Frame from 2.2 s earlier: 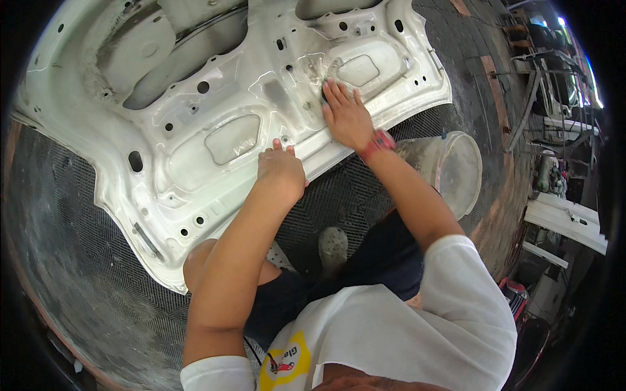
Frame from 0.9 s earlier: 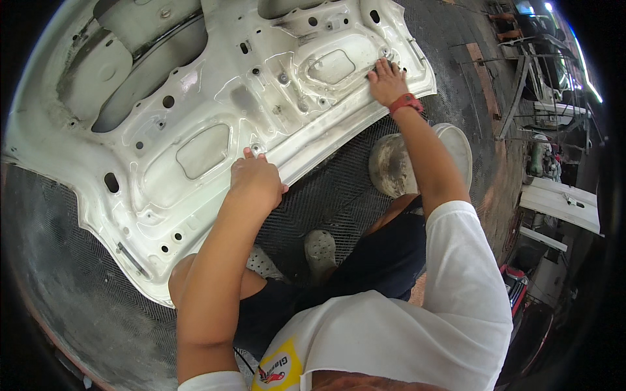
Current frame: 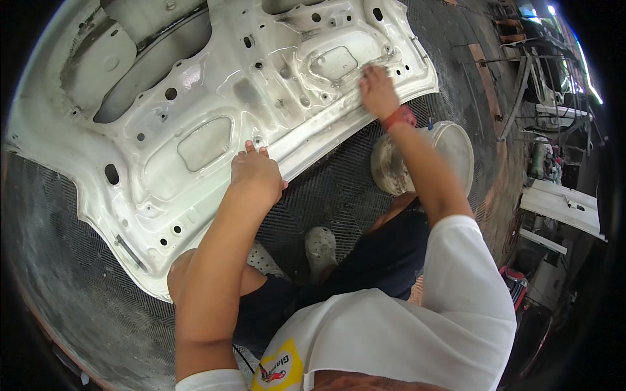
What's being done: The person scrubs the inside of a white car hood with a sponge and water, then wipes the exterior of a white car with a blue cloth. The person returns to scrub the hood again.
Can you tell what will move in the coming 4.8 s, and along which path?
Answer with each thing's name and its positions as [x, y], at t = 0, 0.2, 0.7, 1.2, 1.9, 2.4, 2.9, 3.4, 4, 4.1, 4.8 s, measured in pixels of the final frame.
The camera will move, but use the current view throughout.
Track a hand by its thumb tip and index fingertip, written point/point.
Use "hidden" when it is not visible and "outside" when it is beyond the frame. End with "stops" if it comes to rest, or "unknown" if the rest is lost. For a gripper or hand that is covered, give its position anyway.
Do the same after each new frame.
dark sanding sponge: [370, 74] [374, 73] [372, 85] [348, 91] [331, 111] [313, 115] [286, 114] [259, 91] [254, 102] [281, 132] [352, 88]
left hand: [281, 187]/[259, 150] [286, 183]/[263, 149] [285, 180]/[261, 145] [283, 178]/[262, 144] [291, 176]/[265, 156] [291, 178]/[268, 157] [255, 150]/[235, 147] [263, 156]/[242, 155] [250, 147]/[234, 146] [239, 142]/[222, 143] [250, 144]/[235, 143]
right hand: [362, 84]/[368, 70] [366, 78]/[370, 63] [366, 90]/[378, 73] [326, 103]/[349, 81] [316, 123]/[334, 92] [293, 137]/[311, 102] [275, 144]/[281, 104] [252, 117]/[252, 83] [249, 137]/[248, 101] [278, 157]/[272, 122] [330, 99]/[348, 82]

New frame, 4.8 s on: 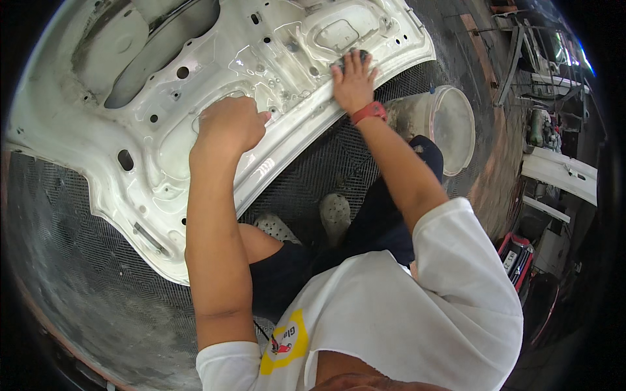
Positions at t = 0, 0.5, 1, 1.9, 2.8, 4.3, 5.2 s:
dark sanding sponge: [353, 60] [319, 93] [287, 115] [328, 97] [356, 79] [345, 73] [305, 107]
white plastic bucket: [435, 127] [435, 127] [435, 127] [435, 127] [435, 127] [456, 99] [452, 101]
left hand: [265, 117]/[249, 119] [157, 61]/[138, 51] [68, 113]/[37, 174] [71, 117]/[40, 168] [352, 88]/[336, 61] [332, 81]/[351, 58] [311, 126]/[307, 97]
right hand: [334, 71]/[348, 55] [308, 109]/[319, 83] [277, 143]/[282, 109] [309, 102]/[343, 87] [374, 79]/[367, 69] [447, 132]/[444, 134] [419, 103]/[412, 97]

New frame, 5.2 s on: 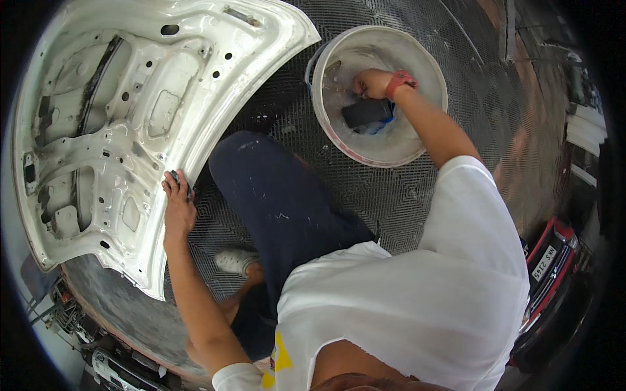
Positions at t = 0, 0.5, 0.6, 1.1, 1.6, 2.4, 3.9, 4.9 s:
dark sanding sponge with olive backing: hidden [395, 80] [398, 82] [402, 82] [375, 78] [372, 69] [392, 75] [168, 202]
right hand: [366, 96]/[356, 90] [405, 73]/[400, 64] [410, 76]/[403, 68] [441, 72]/[413, 64] [393, 81]/[383, 73] [395, 91]/[380, 81] [376, 49]/[376, 57] [182, 219]/[161, 208]

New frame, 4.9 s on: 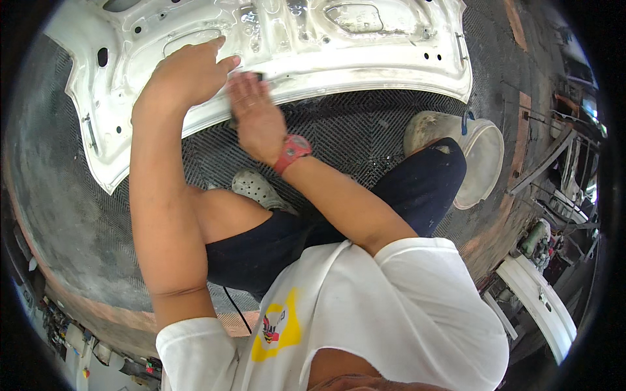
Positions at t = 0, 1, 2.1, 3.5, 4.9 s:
dark sanding sponge with olive backing: [248, 83] [241, 99] [373, 71] [455, 91] [335, 50]
left hand: [232, 57]/[216, 39] [250, 55]/[233, 36] [273, 83]/[262, 53] [279, 83]/[265, 55] [330, 49]/[310, 40]
right hand: [243, 115]/[233, 82] [261, 127]/[228, 110] [355, 62]/[384, 66] [455, 74]/[459, 84] [341, 47]/[341, 38]

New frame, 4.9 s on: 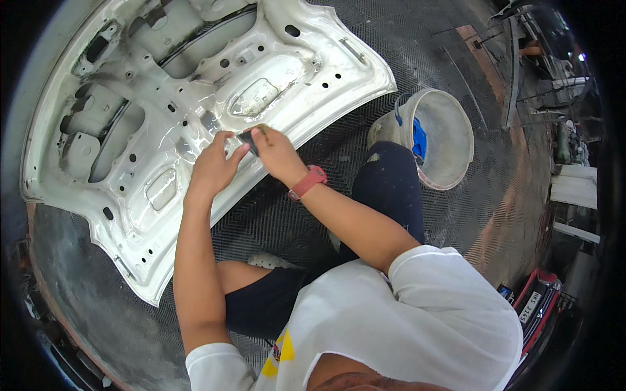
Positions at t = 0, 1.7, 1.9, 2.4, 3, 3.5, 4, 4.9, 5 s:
dark sanding sponge with olive backing: [250, 140] [437, 134] [371, 99] [333, 77] [298, 104] [347, 85] [349, 76] [329, 97] [353, 85]
left hand: [243, 145]/[230, 144] [241, 182]/[232, 152] [271, 144]/[276, 112] [248, 174]/[237, 142] [240, 176]/[234, 148] [242, 178]/[234, 151] [239, 177]/[233, 149] [235, 175]/[228, 150] unknown
right hand: [252, 136]/[252, 126] [422, 117]/[417, 125] [378, 102]/[374, 95] [327, 89]/[325, 72] [293, 115]/[302, 91] [334, 90]/[347, 73] [335, 83]/[345, 66] [315, 107]/[337, 91] [336, 88]/[360, 82]

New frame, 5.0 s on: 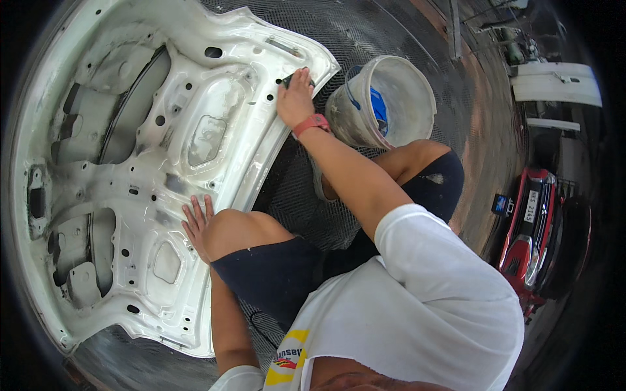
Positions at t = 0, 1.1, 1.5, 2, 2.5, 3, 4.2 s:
dark sanding sponge with olive backing: [293, 82] [265, 130] stops
blue cloth: [379, 108] [367, 106] [370, 101] [492, 83] [520, 55] hidden hidden
right hand: [276, 91]/[298, 74] [367, 107]/[365, 93] [372, 114]/[370, 105] [526, 101]/[520, 82] [521, 51]/[499, 50] unknown

